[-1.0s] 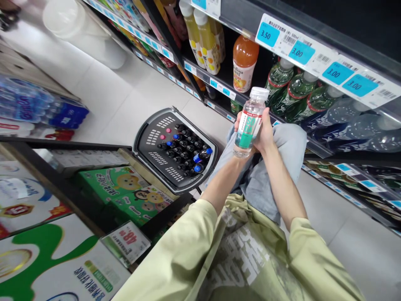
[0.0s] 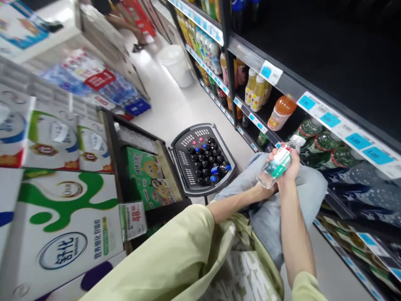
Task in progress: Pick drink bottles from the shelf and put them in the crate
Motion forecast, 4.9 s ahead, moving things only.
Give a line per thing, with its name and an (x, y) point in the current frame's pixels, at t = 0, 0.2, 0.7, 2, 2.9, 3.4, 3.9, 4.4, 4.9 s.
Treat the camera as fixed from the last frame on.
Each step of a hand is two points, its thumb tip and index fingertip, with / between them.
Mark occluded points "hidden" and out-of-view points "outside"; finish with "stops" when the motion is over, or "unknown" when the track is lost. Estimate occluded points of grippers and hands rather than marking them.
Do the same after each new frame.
clear bottle with green label: (279, 163) (276, 167) (236, 182) (198, 188) (192, 189) (191, 187) (191, 187) hidden hidden
left hand: (282, 183)/(283, 182) (262, 208)/(262, 216) (229, 177)/(226, 165) (195, 184)/(191, 185) (188, 180)/(182, 183) (186, 176)/(182, 174) (233, 179)/(235, 181) (246, 175)/(249, 176) unknown
right hand: (291, 148)/(280, 146) (289, 150)/(275, 149) (231, 177)/(232, 170) (237, 173)/(236, 167) (238, 172)/(237, 166) (240, 172)/(238, 167) (236, 169)/(235, 163) (235, 164)/(236, 159) (256, 149)/(254, 143)

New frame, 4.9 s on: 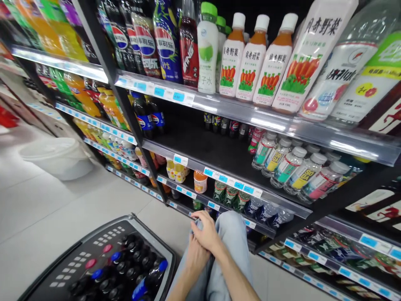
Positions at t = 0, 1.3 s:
clear bottle with green label: (263, 150) (254, 148)
right hand: (193, 224)/(190, 219) (245, 149)/(253, 142)

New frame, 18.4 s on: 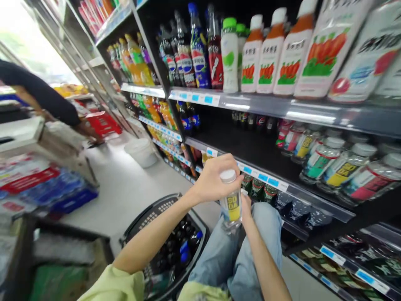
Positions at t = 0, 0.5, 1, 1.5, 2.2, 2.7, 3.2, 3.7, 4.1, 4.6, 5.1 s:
clear soda bottle with yellow label: (231, 203) (214, 263) (220, 264) stops
left hand: (243, 177)/(237, 182) (221, 239)/(219, 241) (221, 232)/(224, 232) (220, 234)/(225, 239) (220, 233)/(229, 236) stops

